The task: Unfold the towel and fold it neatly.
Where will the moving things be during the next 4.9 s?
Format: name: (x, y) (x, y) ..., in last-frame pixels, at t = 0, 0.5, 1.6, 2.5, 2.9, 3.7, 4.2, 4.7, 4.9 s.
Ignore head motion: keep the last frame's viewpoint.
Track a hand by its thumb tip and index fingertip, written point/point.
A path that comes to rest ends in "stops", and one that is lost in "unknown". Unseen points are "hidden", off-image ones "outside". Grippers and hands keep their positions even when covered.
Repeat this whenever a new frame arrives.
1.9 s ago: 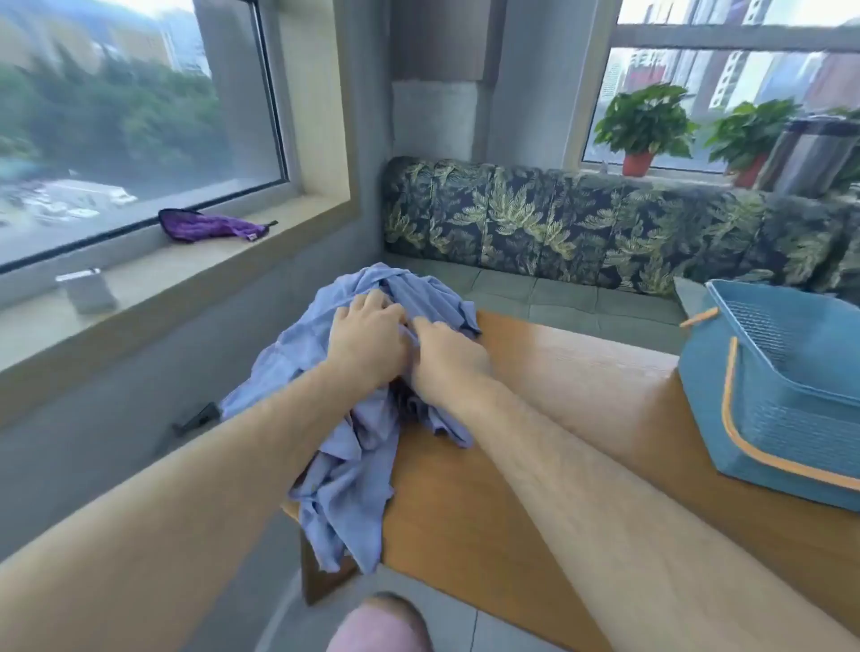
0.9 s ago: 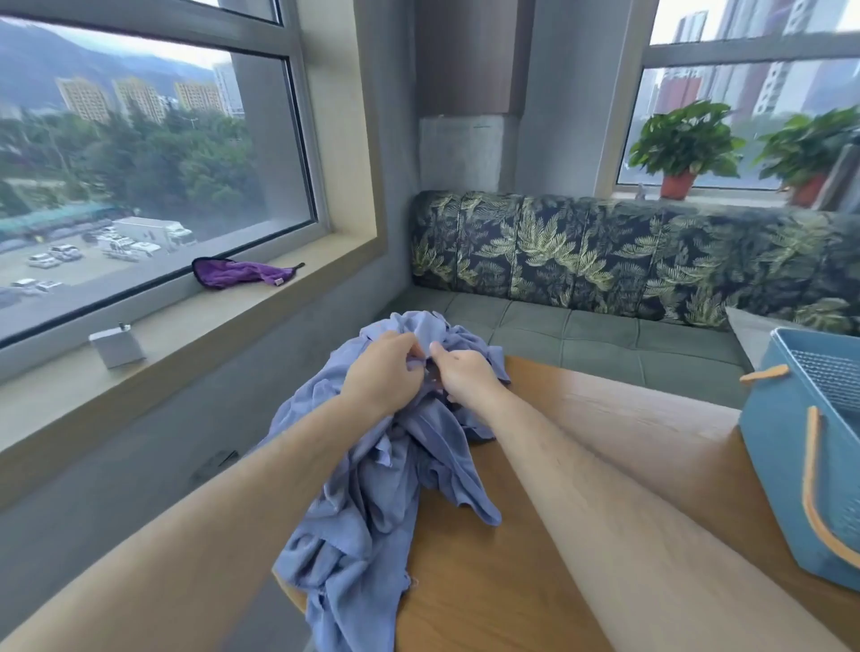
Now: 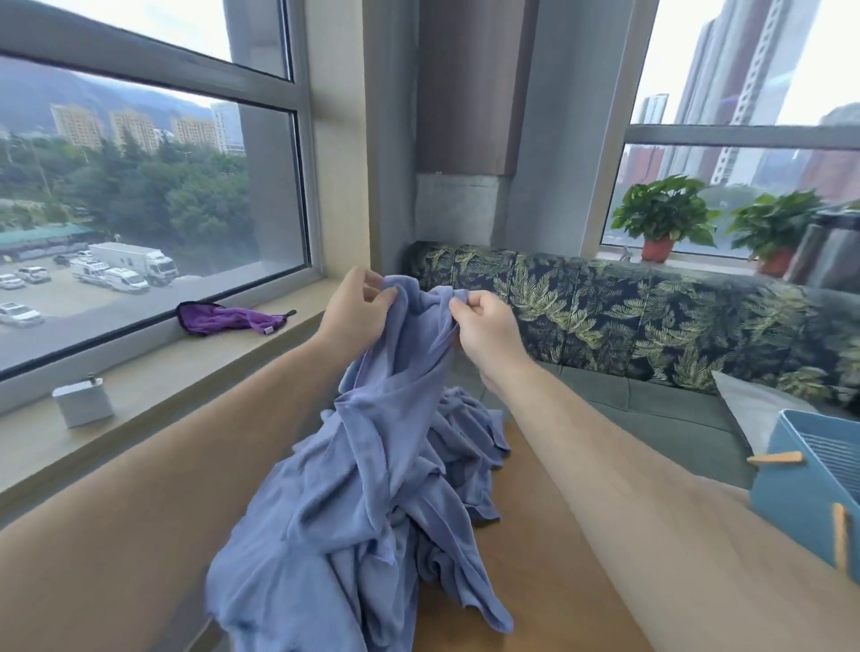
blue towel: (407, 363) (614, 458) outside (730, 443) (665, 633) (651, 629) outside outside outside
left hand: (394, 287)/(384, 286) (595, 364)/(582, 358) (556, 475)/(525, 462) (585, 350)/(579, 344) (546, 643)/(538, 640) outside/(617, 606) outside/(636, 627) (595, 634)/(577, 612) (573, 622)/(557, 605)
right hand: (455, 301)/(456, 318) (678, 392)/(678, 404) outside outside outside outside/(686, 641) outside outside outside

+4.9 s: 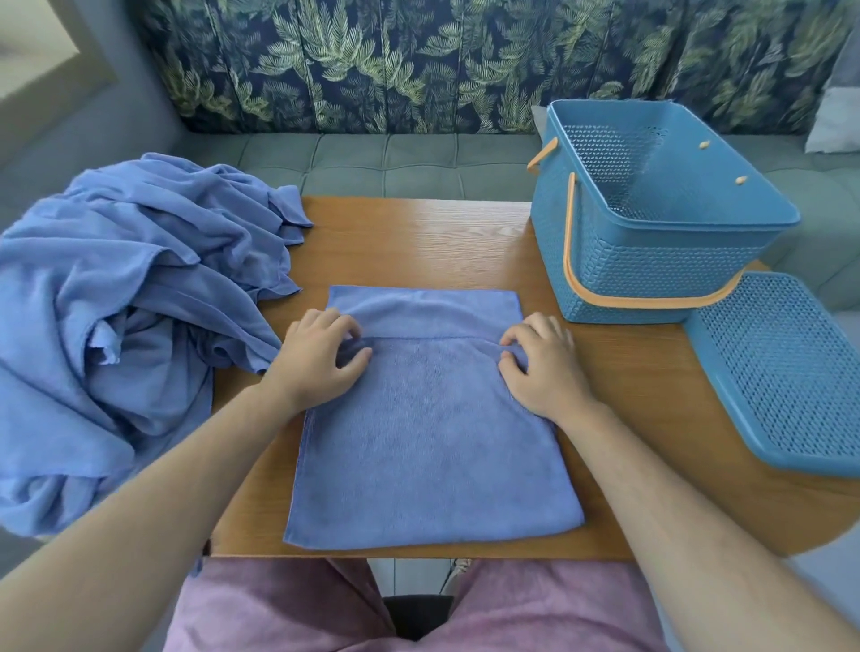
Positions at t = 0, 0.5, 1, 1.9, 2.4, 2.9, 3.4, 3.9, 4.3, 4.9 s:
blue towel: (433, 417) (431, 417) (431, 422) (430, 414) (416, 373) (439, 345) (407, 240) (415, 277) (427, 342) (446, 366)
left hand: (365, 352)/(354, 345) (339, 343)/(340, 341) (335, 330)/(335, 328) (330, 314)/(335, 319) (280, 247)/(286, 241) (159, 125)/(176, 141) (236, 103)/(235, 109) (288, 296)/(292, 293) (319, 399)/(321, 399) (343, 314)/(349, 312)
right hand: (507, 354)/(505, 347) (517, 345)/(506, 328) (519, 334)/(518, 333) (530, 329)/(528, 332) (548, 274)/(547, 263) (692, 175)/(702, 156) (571, 117)/(572, 112) (530, 310)/(528, 310) (545, 404)/(541, 400) (553, 339)/(552, 348)

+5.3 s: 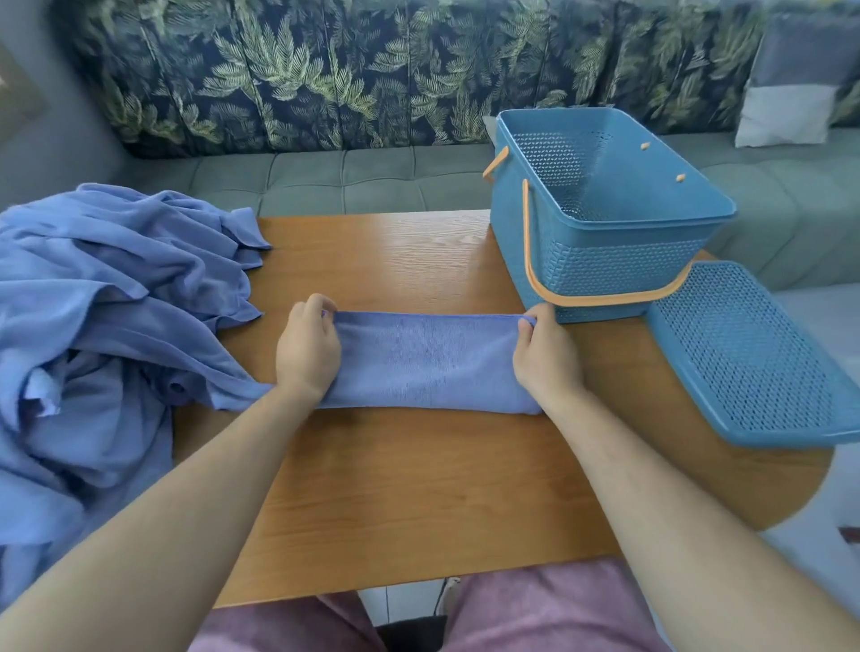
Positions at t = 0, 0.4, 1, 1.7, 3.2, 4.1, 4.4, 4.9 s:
blue towel: (427, 360) (430, 360) (429, 359) (402, 362) (404, 375) (405, 391) (399, 414) (394, 375)
left hand: (325, 313)/(334, 312) (385, 332)/(387, 318) (391, 347)/(383, 312) (370, 400)/(352, 385) (369, 473)/(366, 455) (346, 458)/(354, 452) (343, 431)/(366, 428) (364, 359)/(358, 339)
right hand: (528, 318)/(528, 326) (489, 333)/(500, 314) (484, 347)/(493, 319) (395, 401)/(389, 362) (464, 471)/(448, 454) (486, 448)/(463, 453) (481, 419)/(460, 418) (421, 353)/(415, 325)

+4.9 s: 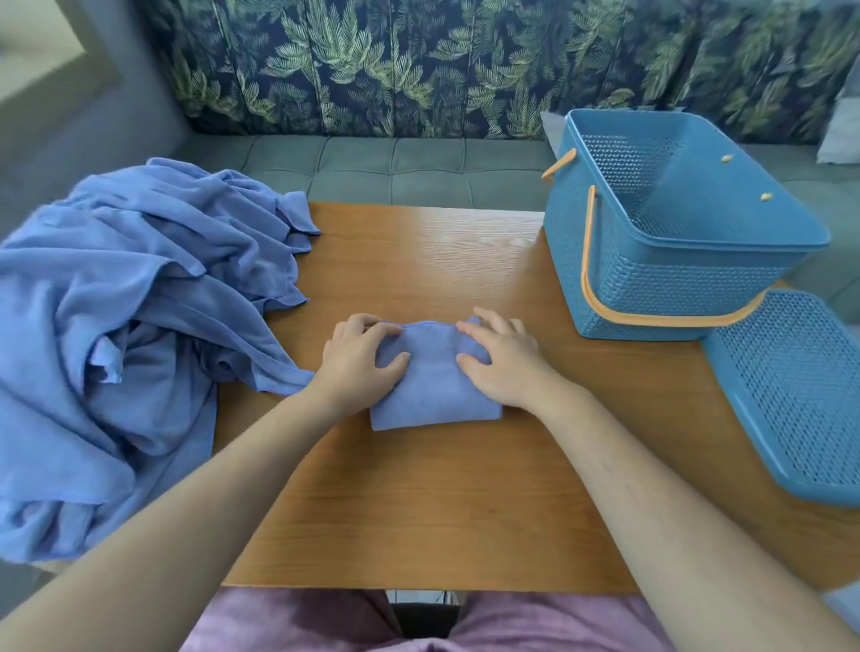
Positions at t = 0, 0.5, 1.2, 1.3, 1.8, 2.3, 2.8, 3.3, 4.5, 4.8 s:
blue towel: (433, 376) (430, 372) (380, 245) (379, 236) (388, 225) (376, 245) stops
blue towel: hidden hidden hidden hidden hidden (87, 314) (77, 318) (194, 339) (213, 267) (316, 216)
left hand: (404, 356)/(398, 335) (432, 377)/(423, 331) (376, 255)/(373, 237) (374, 248)/(372, 231) (338, 210)/(339, 194) (72, 258)/(70, 206) (82, 248)/(89, 265) (140, 281)/(124, 303) (79, 103)/(92, 61) outside
right hand: (462, 357)/(458, 326) (446, 383)/(446, 348) (384, 268)/(388, 255) (382, 258)/(387, 247) (347, 227)/(348, 201) (78, 270)/(94, 254) (106, 238)/(138, 251) (227, 293)/(236, 289) (359, 123)/(353, 88) (481, 27)/outside

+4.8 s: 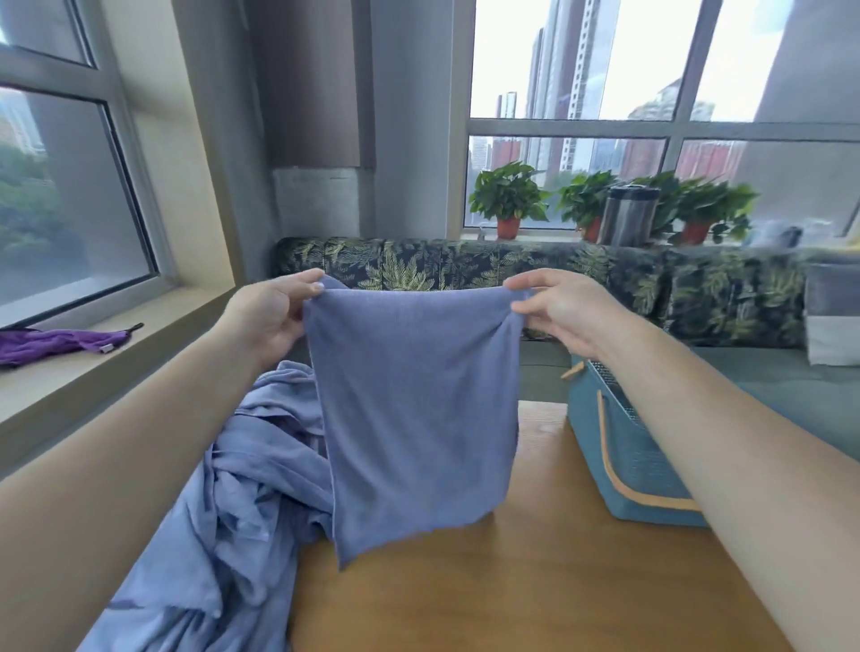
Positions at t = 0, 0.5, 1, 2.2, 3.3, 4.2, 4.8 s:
blue towel: (414, 410) (458, 390) (506, 441) (482, 523) (488, 632) outside outside
left hand: (321, 294)/(327, 279) (349, 279)/(350, 265) (376, 309)/(389, 280) (389, 558)/(391, 580) (486, 612)/(476, 562) (451, 536)/(435, 530) (421, 506)/(416, 512)
right hand: (516, 313)/(506, 291) (589, 295)/(590, 281) (620, 304)/(607, 265) (593, 622)/(592, 631) (505, 618)/(510, 568) (539, 539)/(541, 528) (578, 520)/(582, 527)

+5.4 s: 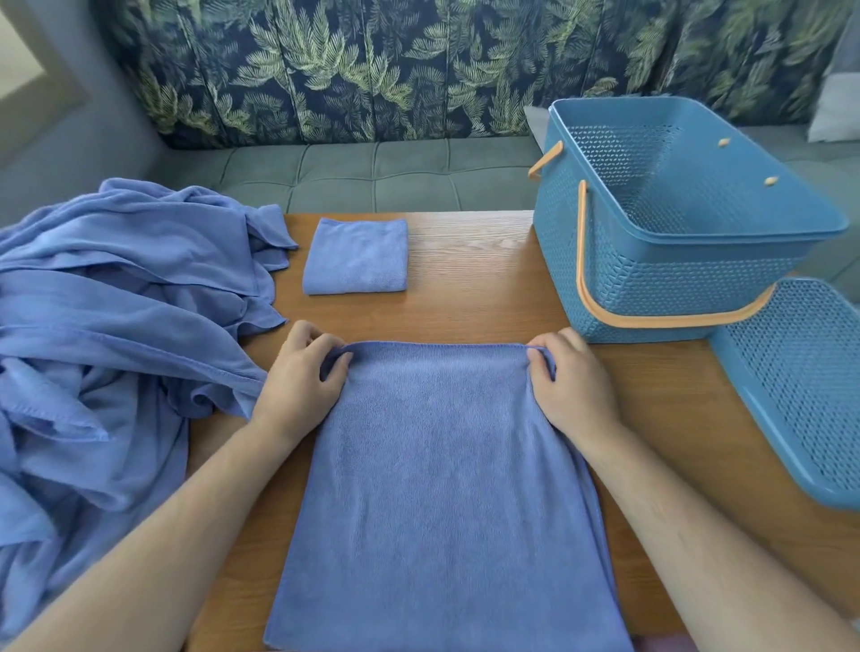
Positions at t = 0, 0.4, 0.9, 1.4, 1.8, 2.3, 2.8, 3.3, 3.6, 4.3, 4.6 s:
blue towel: (446, 491) (444, 490) (432, 451) (403, 219) (433, 317) (406, 187) (423, 352) (422, 359) (435, 399) (438, 407) (435, 392)
left hand: (343, 356)/(339, 351) (335, 352)/(337, 351) (283, 269)/(279, 273) (115, 54)/(103, 73) outside/(66, 19) (182, 72)/(167, 78) (314, 436)/(309, 437) (313, 439)/(311, 440) (303, 470)/(297, 479) (327, 345)/(322, 353) (332, 334)/(326, 341)
right hand: (537, 352)/(531, 353) (539, 349)/(539, 350) (581, 272)/(576, 274) (691, 58)/(685, 52) outside/(755, 0) (644, 79)/(638, 75) (553, 421)/(546, 418) (560, 436)/(552, 430) (589, 478)/(581, 477) (545, 341)/(541, 349) (530, 328)/(537, 338)

